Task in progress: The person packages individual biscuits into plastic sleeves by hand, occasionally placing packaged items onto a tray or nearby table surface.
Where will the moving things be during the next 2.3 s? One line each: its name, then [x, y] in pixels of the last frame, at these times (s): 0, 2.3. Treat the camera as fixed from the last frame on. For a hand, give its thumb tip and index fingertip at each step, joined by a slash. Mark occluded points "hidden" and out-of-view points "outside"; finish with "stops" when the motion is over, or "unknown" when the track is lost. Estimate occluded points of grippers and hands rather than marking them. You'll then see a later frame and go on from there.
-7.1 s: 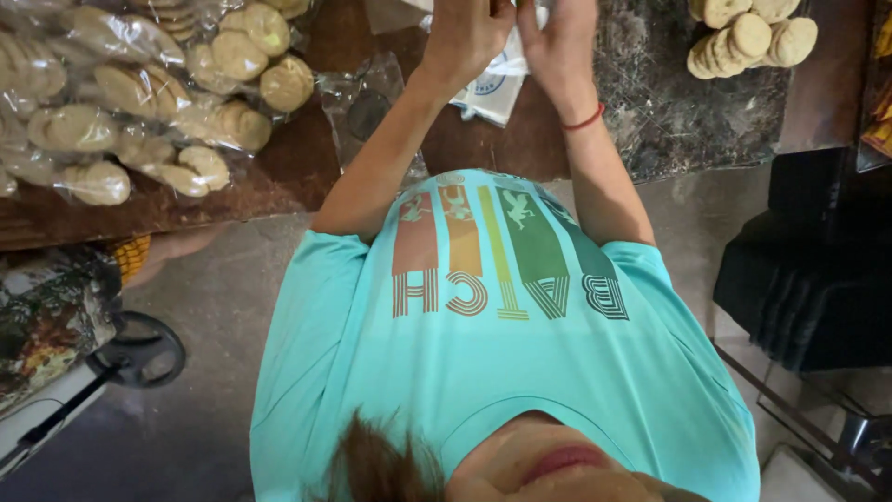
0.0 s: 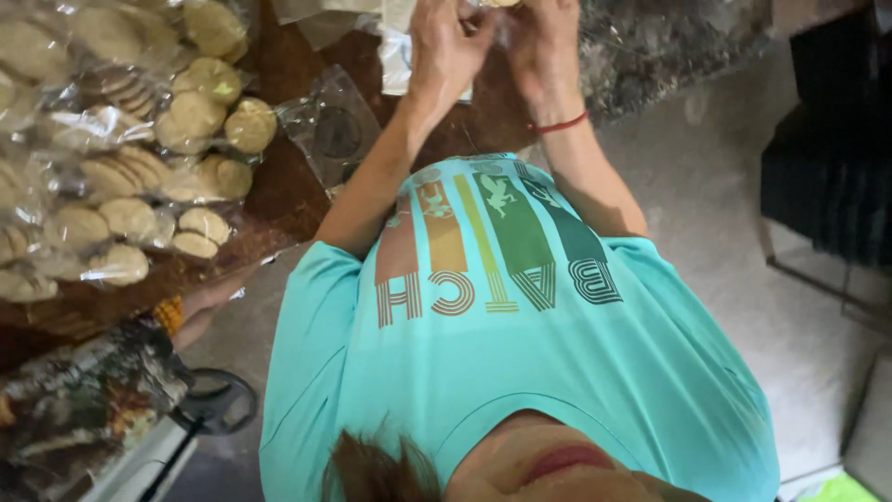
left hand: [485, 16]/[469, 6] [399, 14]/[399, 14]
right hand: [507, 8]/outside [420, 52]/outside

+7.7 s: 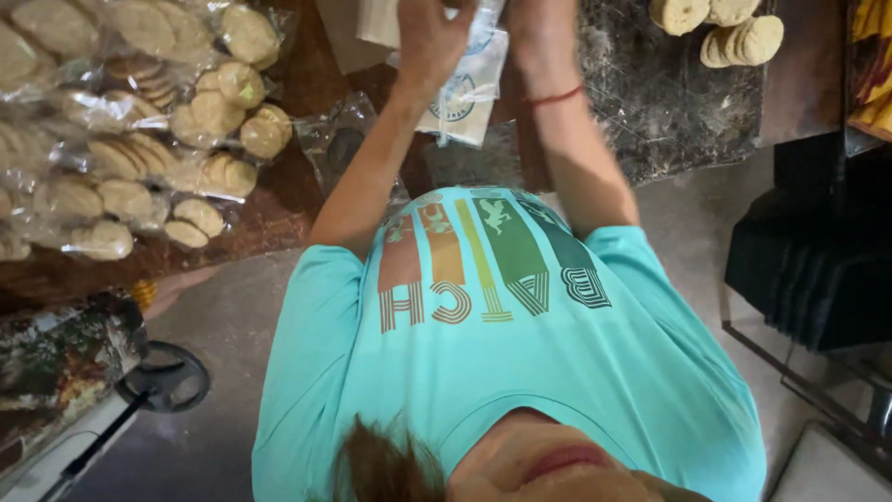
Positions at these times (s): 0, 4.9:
left hand: outside [443, 51]/[441, 9]

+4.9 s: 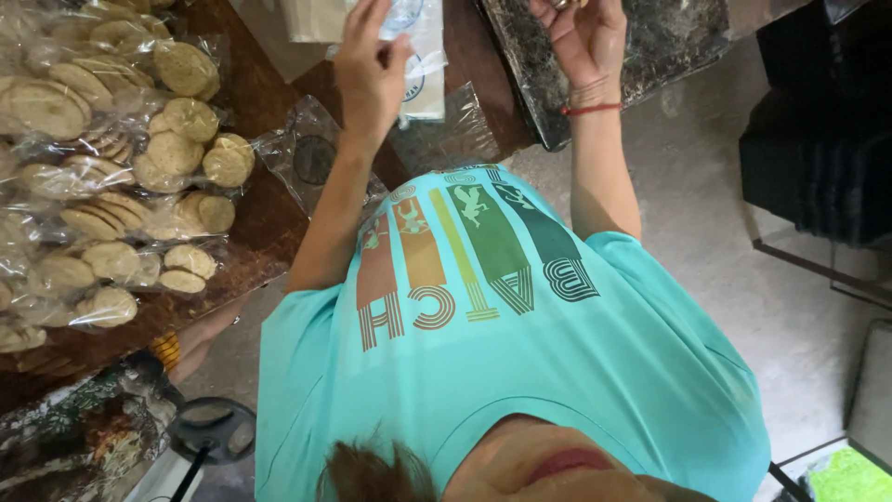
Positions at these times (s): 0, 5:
left hand: [403, 35]/outside [282, 111]/[271, 92]

